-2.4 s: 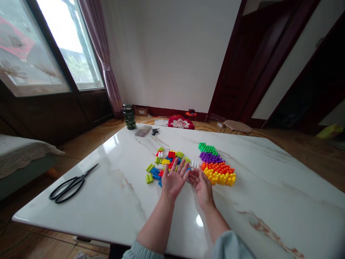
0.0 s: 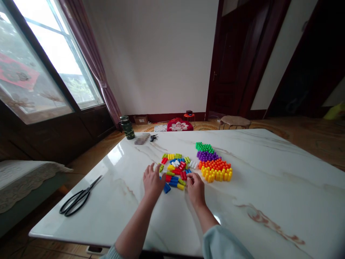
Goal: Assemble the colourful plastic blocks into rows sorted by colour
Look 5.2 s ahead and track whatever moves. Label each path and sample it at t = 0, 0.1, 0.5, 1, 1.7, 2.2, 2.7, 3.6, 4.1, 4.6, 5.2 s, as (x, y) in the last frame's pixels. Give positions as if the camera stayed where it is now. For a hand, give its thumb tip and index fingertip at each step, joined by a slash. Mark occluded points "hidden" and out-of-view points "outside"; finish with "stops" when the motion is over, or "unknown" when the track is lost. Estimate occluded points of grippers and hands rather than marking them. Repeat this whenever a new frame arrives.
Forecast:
yellow block: (171, 168) (171, 168) (171, 168) hidden hidden hidden (179, 163) (177, 172) (183, 174) (184, 177) (234, 181)
red block: hidden hidden hidden hidden hidden hidden (185, 166) (189, 176) hidden hidden (189, 176)
left hand: (167, 173)/(163, 165) (163, 171)/(156, 164) (164, 167)/(164, 161) (183, 173)/(181, 168) (180, 172)/(180, 167) (177, 173)/(181, 164) (180, 167)/(181, 165) (178, 171)/(175, 168) (180, 173)/(179, 172) (180, 175)/(182, 173) (184, 175)/(186, 176)
right hand: (190, 178)/(187, 177) (190, 178)/(187, 178) (189, 179)/(186, 178) (187, 174)/(187, 169) (187, 177)/(188, 171) (188, 180)/(185, 175) (181, 186)/(178, 177) (188, 175)/(187, 170) (183, 179)/(185, 169) (184, 182)/(183, 171) (232, 183)/(238, 178)

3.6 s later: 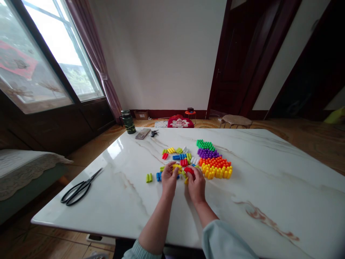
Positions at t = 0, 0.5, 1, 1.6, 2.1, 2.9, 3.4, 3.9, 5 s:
yellow single block: (187, 181) (187, 181) (187, 181) (187, 181) (187, 181) (185, 175) (186, 178) (179, 181) (191, 179)
yellow block: (177, 167) (184, 170) (184, 172) (234, 178) (231, 176) stops
yellow block: (171, 150) (171, 150) (171, 150) (171, 150) (171, 150) (173, 149) (176, 156) (187, 179) (223, 182)
left hand: (179, 166)/(175, 163) (181, 168)/(179, 167) (180, 170)/(183, 169) (185, 171)/(186, 172) (184, 169)/(185, 170) (172, 154)/(174, 145) (173, 154)/(177, 151) (186, 178)/(185, 169) (189, 180)/(190, 184)
right hand: (189, 171)/(188, 166) (183, 174)/(185, 164) (184, 177)/(184, 167) (231, 180)/(237, 175) (227, 175)/(232, 174) (188, 185)/(185, 184) (187, 183)/(185, 178) (190, 183)/(186, 179) (222, 184)/(225, 177)

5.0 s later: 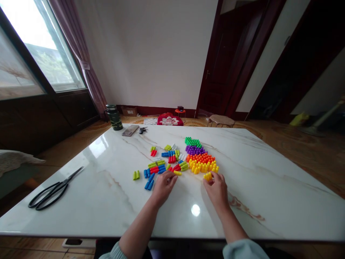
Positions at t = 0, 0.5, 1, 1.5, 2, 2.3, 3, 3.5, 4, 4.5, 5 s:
yellow single block: (177, 173) (178, 173) (177, 173) (178, 173) (177, 173) (178, 173) (178, 173) (190, 178) (211, 174) (209, 172) hidden
right hand: (206, 178)/(209, 172) (205, 171)/(209, 170) (203, 175)/(203, 178) (203, 175)/(202, 172) (214, 175)/(213, 176) (213, 176)/(213, 173) (189, 177)/(183, 174) (192, 180)/(191, 177) (213, 175)/(213, 172) (212, 175)/(211, 175) (209, 175)/(208, 174)

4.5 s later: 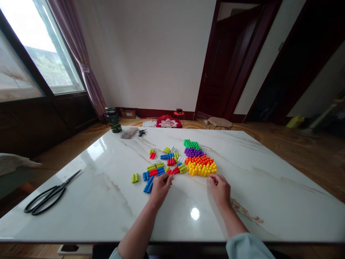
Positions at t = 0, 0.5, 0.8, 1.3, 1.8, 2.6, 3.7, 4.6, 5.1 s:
lime green block: (183, 169) (183, 169) (183, 169) (183, 169) (183, 169) (184, 169) (177, 180) (195, 175) (194, 174)
left hand: (173, 175)/(174, 181) (173, 175)/(173, 181) (172, 175)/(173, 182) (156, 178)/(160, 165) (175, 173)/(176, 158) (180, 166)/(181, 162) (175, 182)/(179, 177) (175, 180)/(176, 171) (174, 182)/(178, 175)
right hand: (211, 177)/(210, 177) (208, 177)/(207, 176) (182, 183)/(180, 183) (179, 182)/(179, 180) (180, 183)/(179, 180) (180, 183)/(179, 179) (179, 180)/(178, 176) (197, 176)/(199, 176) (187, 181)/(188, 184)

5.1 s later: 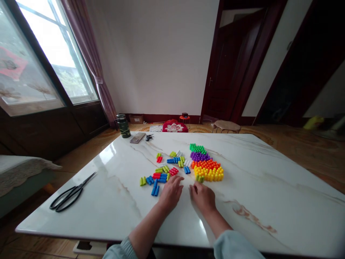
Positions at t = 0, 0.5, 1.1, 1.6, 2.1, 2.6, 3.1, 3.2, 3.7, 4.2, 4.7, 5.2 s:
lime green block: (183, 160) (182, 160) (182, 161) (186, 180) (186, 178) (186, 178) (186, 178) (186, 178) (186, 178) (186, 178) (186, 178) hidden
lime green block: (173, 154) (173, 154) (173, 154) (173, 154) (173, 154) (173, 154) (173, 154) (173, 154) (173, 154) (173, 151) (171, 151) (186, 181)
bunch of lime green blocks: (162, 169) hidden hidden hidden (167, 168) (167, 169) (166, 169) (165, 168) (182, 193) (176, 178) stops
left hand: (180, 186)/(185, 180) (181, 169)/(187, 160) (181, 167)/(185, 159) (184, 185)/(191, 173) (168, 173)/(167, 165) (169, 172)/(168, 165) (166, 172)/(167, 167) (166, 171)/(167, 166) (180, 203)/(188, 197) (174, 159)/(176, 153) (171, 153)/(174, 149) (186, 185)/(191, 179)

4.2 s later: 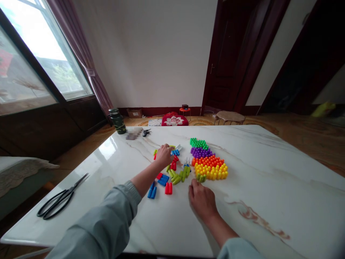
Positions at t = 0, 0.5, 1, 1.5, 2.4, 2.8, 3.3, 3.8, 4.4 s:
lime green block: (172, 147) (170, 147) (186, 180) stops
left hand: (173, 156)/(174, 149) (169, 150)/(173, 145) (186, 185)/(191, 178) (138, 186)/(142, 176) (142, 221)/(141, 207) (136, 222)/(138, 204) (138, 220)/(139, 201) (143, 222)/(143, 194) (142, 220)/(144, 193)

